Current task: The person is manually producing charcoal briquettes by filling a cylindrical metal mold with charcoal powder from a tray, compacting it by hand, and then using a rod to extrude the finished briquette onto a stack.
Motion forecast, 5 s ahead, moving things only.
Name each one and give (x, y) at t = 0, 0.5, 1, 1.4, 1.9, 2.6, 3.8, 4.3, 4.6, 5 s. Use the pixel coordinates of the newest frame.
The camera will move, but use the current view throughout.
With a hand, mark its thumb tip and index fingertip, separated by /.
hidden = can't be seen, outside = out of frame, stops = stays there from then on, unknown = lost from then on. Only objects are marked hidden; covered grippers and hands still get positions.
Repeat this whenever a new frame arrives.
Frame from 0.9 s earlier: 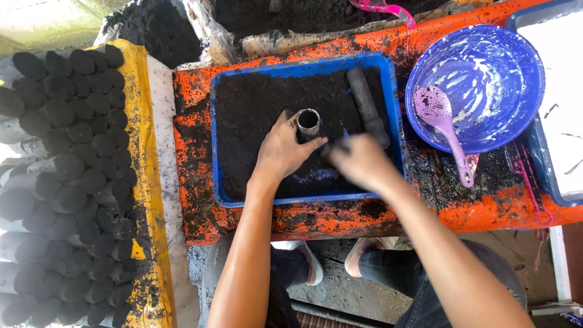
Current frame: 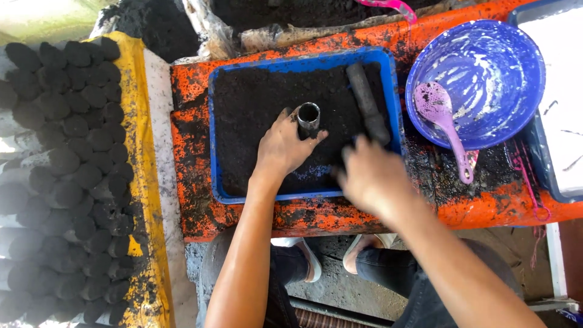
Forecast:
cylindrical metal mold: (308, 119) (309, 118) (306, 117) (310, 117) (313, 116) (306, 116) (307, 114) (299, 112) (300, 112) (322, 118)
left hand: (320, 132)/(305, 112) (322, 130)/(304, 114) (322, 131)/(305, 114) (321, 131)/(303, 108) (323, 130)/(305, 107) (316, 128)/(300, 110) (316, 131)/(300, 107) (312, 122)/(293, 103) (312, 123)/(293, 105) (331, 129)/(316, 114)
right hand: (337, 176)/(346, 165) (329, 190)/(347, 178) (285, 190)/(295, 191) (355, 94)/(351, 94) (344, 79)/(334, 78) (282, 199)/(282, 186) (294, 172)/(313, 139) (280, 206)/(278, 189) (304, 175)/(306, 178) (377, 62)/(347, 67)

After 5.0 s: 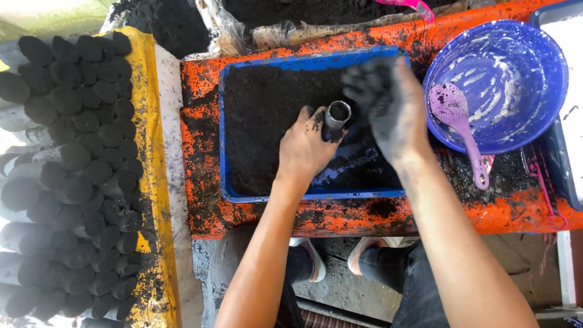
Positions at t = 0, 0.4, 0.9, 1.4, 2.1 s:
cylindrical metal mold: (336, 119) (327, 118) stops
left hand: (345, 131)/(329, 116) (332, 134)/(317, 110) (335, 126)/(314, 107) stops
right hand: (401, 64)/(367, 69) (365, 109)/(366, 104) (319, 191)/(338, 184) (286, 202)/(291, 176) (385, 88)/(380, 98)

